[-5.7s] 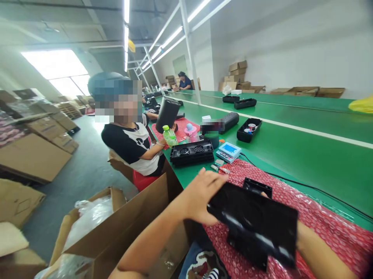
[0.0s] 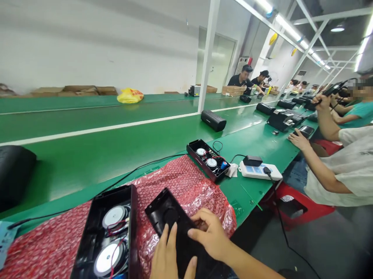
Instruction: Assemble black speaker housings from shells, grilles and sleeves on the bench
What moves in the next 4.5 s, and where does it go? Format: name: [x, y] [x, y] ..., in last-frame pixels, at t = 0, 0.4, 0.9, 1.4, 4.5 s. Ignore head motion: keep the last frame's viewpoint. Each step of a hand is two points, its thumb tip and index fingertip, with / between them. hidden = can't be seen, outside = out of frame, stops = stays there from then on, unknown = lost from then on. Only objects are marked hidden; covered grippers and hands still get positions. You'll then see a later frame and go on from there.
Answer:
black patterned speaker cover shell: [178, 236] [186, 227] [209, 152] [206, 156] hidden
black speaker housing with two drivers: [208, 160] [208, 160] [208, 160] [208, 160] outside
right hand: [189, 229]/[189, 225] [193, 229]/[175, 221] [204, 155]/[211, 137] [201, 157]/[208, 144] [64, 241]/[80, 128]

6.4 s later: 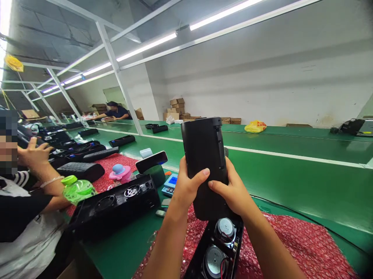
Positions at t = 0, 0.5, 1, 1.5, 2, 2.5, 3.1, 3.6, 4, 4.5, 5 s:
left hand: [207, 167]/[195, 153] [211, 174]/[199, 151] [203, 166]/[200, 152] [207, 168]/[197, 151] [200, 161]/[196, 150] [214, 180]/[199, 151] [215, 181]/[197, 154] stops

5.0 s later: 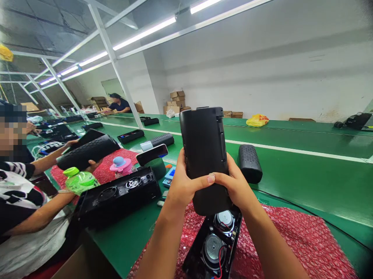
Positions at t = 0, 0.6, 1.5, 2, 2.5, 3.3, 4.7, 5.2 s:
black speaker housing with two drivers: [205, 160] [205, 160] [208, 160] [212, 164] [214, 163] [205, 157] [255, 159] [248, 157]
left hand: [216, 175]/[196, 147] [216, 176]/[197, 148] [218, 179]/[200, 146] [226, 181]/[196, 146] [229, 183]/[197, 147] [215, 173]/[186, 146] [236, 216]/[233, 159] [233, 211]/[230, 157]
right hand: [209, 173]/[211, 150] [210, 173]/[211, 151] [211, 175]/[213, 151] [218, 173]/[218, 152] [221, 174]/[221, 152] [252, 155]/[250, 156] unknown

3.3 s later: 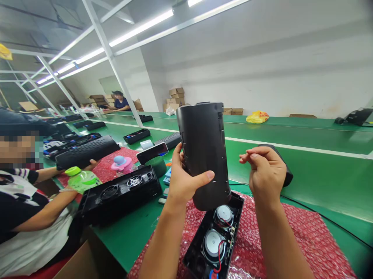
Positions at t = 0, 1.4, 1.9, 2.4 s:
black speaker housing with two drivers: [204, 156] [253, 157] [247, 155] [252, 152]
left hand: [214, 172]/[185, 144] [235, 212]/[232, 157] [232, 208]/[228, 155] [245, 192]/[221, 152]

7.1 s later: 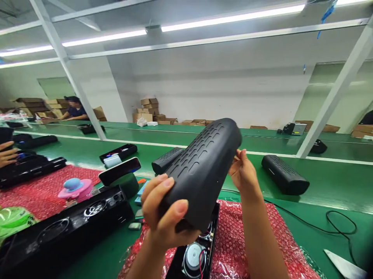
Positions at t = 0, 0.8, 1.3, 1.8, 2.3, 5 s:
black speaker housing with two drivers: [209, 184] [193, 168] [197, 165] [195, 164] [195, 164] hidden
left hand: [200, 207]/[183, 199] [192, 196]/[170, 154] [197, 193]/[175, 152] [193, 188]/[172, 153] [197, 187]/[175, 152] unknown
right hand: [243, 149]/[231, 149] [192, 189]/[209, 149] [196, 180]/[209, 150] [194, 180]/[208, 150] [194, 183]/[210, 149] unknown

